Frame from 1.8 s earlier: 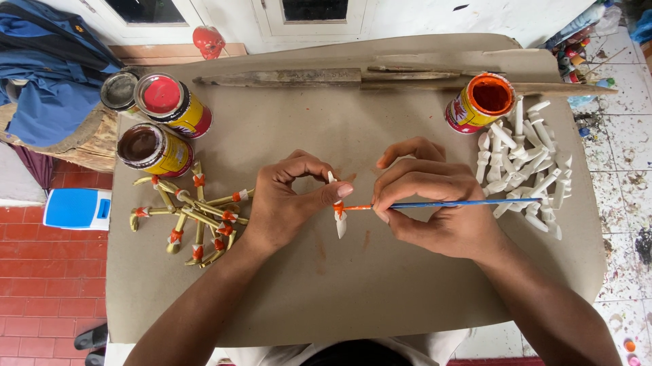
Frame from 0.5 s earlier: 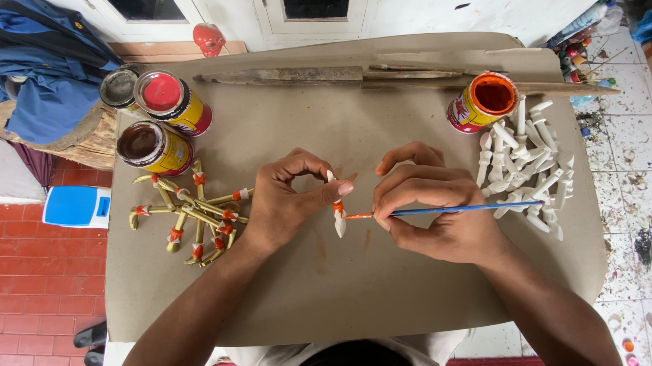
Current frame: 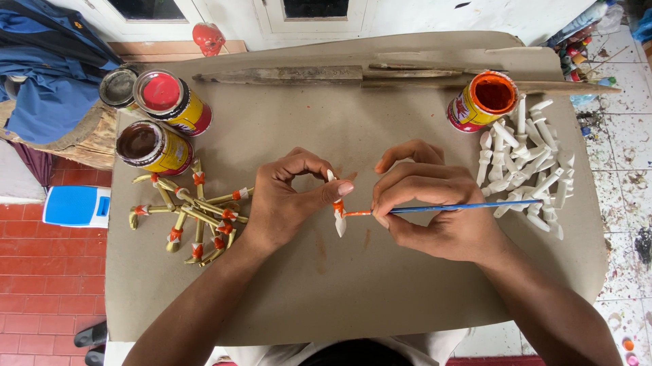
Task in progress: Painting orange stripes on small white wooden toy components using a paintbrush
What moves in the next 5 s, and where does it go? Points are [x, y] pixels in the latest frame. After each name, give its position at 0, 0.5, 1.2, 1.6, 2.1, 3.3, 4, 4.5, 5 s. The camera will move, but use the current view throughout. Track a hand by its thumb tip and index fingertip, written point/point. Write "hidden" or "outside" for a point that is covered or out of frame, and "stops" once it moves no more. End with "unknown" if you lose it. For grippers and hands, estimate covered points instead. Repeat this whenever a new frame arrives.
thin blue paintbrush: [442, 207] [440, 207] [439, 246] [436, 243] [437, 241] stops
right hand: [371, 211]/[379, 215] [371, 210]/[379, 214] [368, 219]/[397, 229] [367, 217]/[395, 227] [367, 214]/[396, 227] [368, 213]/[398, 228] stops

